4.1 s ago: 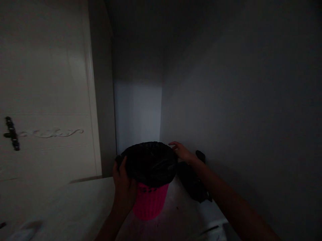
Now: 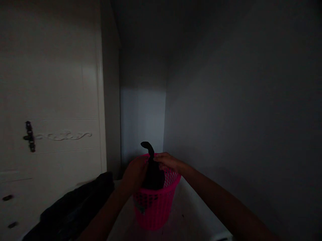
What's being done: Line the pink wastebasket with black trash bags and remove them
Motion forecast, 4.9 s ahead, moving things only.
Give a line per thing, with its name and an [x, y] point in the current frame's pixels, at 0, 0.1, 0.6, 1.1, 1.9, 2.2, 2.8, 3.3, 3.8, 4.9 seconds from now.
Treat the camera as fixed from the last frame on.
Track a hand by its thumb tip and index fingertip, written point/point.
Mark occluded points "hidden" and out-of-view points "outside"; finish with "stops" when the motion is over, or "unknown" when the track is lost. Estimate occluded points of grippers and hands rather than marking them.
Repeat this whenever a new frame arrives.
filled black trash bag: [152, 174] [151, 174] [149, 173] [150, 173] [153, 172] [149, 171] [148, 166] [146, 194] [151, 201] [150, 191]
left hand: [147, 163]/[151, 159] [150, 162]/[153, 156] [142, 156]/[145, 157] [143, 157]/[143, 158] [134, 155]/[139, 150] [128, 155]/[130, 155] [111, 160]/[113, 153] [113, 181]/[114, 181] [115, 182]/[119, 181] unknown
right hand: [152, 160]/[152, 161] [153, 163]/[153, 161] [161, 160]/[160, 162] [162, 159]/[163, 164] [161, 158]/[158, 160] [166, 157]/[164, 155] [180, 151]/[177, 143] [185, 182]/[187, 191] [189, 211]/[189, 209] [172, 177]/[171, 182]

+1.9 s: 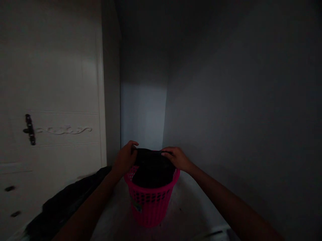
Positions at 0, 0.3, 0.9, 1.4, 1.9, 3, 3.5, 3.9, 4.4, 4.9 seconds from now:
filled black trash bag: [153, 169] [148, 167] [148, 163] [145, 189] [150, 196] [149, 187] [151, 189] stops
left hand: [134, 152]/[139, 146] [128, 151]/[130, 151] [111, 155]/[113, 149] [113, 176]/[113, 176] [115, 177]/[119, 176] unknown
right hand: [161, 154]/[158, 157] [166, 154]/[164, 152] [180, 148]/[177, 140] [185, 179]/[186, 187] [187, 206]/[187, 205] [171, 174]/[170, 179] [185, 184]/[182, 183] stops

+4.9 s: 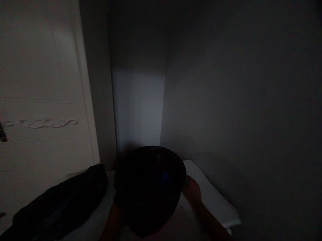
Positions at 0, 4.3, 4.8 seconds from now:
right hand: [184, 181]/[182, 177] [183, 181]/[182, 182] [181, 173]/[177, 177]

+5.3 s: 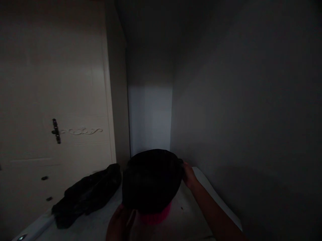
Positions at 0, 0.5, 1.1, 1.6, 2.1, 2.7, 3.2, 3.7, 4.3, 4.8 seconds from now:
filled black trash bag: [152, 180] [150, 175] [154, 173] [155, 172] [154, 165] [155, 162] [150, 165] [152, 159] [159, 161] [155, 159]
right hand: [177, 163]/[175, 161] [177, 159]/[174, 151] [172, 151]/[172, 158] [170, 147]/[163, 157] [174, 135]/[168, 139] [150, 130]/[147, 133] [160, 155]/[165, 128] [171, 168]/[168, 172] [181, 147]/[179, 144] [192, 137]/[191, 140]

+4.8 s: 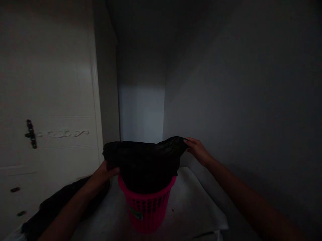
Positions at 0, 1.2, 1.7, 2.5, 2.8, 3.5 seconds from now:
filled black trash bag: [146, 163] [147, 173] [153, 174] [150, 171] [150, 174] [148, 173]
left hand: [122, 166]/[119, 153] [130, 142]/[130, 146] [155, 161]/[154, 155] [132, 137]/[143, 142] [149, 148]/[146, 146] [146, 148]/[147, 151]
right hand: [183, 140]/[183, 142] [156, 178]/[156, 165] [168, 148]/[168, 148] [153, 146]/[154, 143] [141, 155]/[143, 156] [145, 147]/[144, 153]

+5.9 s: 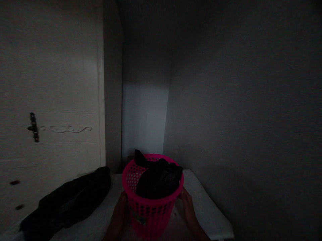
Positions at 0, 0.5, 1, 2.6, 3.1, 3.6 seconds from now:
pink wastebasket: [152, 206] [150, 202] [147, 199] [151, 206] stops
empty black trash bag: [69, 203] [69, 203] [69, 203] [85, 200] [110, 178] [140, 153]
filled black trash bag: [157, 178] [157, 178] [149, 178] [200, 196] [206, 187] [206, 187]
right hand: [181, 187]/[174, 186] [186, 180]/[183, 175] [152, 180]/[144, 163] [205, 195]/[205, 187] [127, 201]/[127, 160] [159, 157]/[158, 144]

